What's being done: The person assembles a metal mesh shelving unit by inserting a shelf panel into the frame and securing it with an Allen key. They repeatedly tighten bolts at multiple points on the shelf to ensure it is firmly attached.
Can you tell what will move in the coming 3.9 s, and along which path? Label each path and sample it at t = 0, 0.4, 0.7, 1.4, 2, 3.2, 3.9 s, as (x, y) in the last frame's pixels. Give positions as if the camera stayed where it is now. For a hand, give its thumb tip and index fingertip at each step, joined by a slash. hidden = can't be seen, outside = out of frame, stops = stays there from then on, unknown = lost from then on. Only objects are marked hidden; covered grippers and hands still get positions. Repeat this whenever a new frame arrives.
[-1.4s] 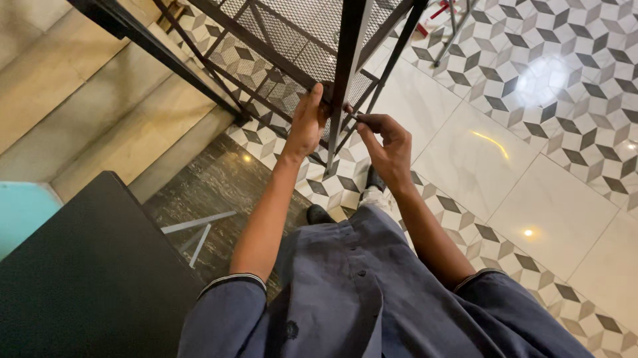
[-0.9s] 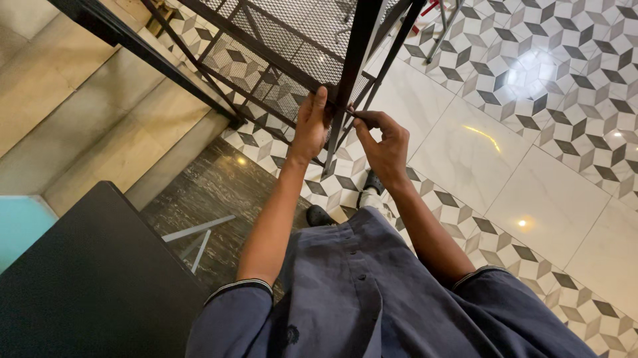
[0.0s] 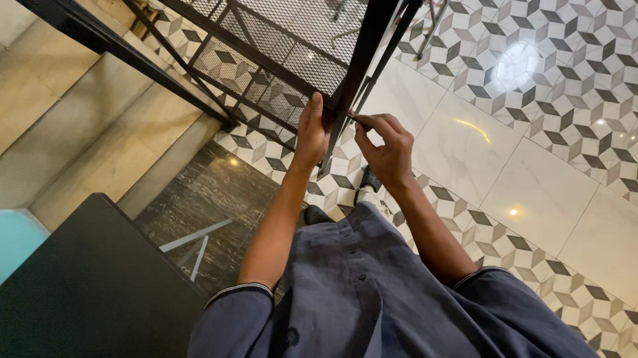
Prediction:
small metal bolt: (352, 116) (354, 116) (352, 116) (367, 98) (360, 98) (354, 118) (350, 116)
left hand: (315, 96)/(338, 99) (313, 96)/(339, 100) (310, 95)/(336, 99) (313, 97)/(341, 90) (333, 95)/(342, 83) (334, 100)/(342, 97) (334, 99)/(342, 100)
right hand: (359, 126)/(359, 117) (360, 125)/(359, 118) (358, 126)/(358, 118) (377, 99)/(366, 97) (367, 99)/(361, 93) (359, 124)/(361, 119) (352, 122)/(354, 113)

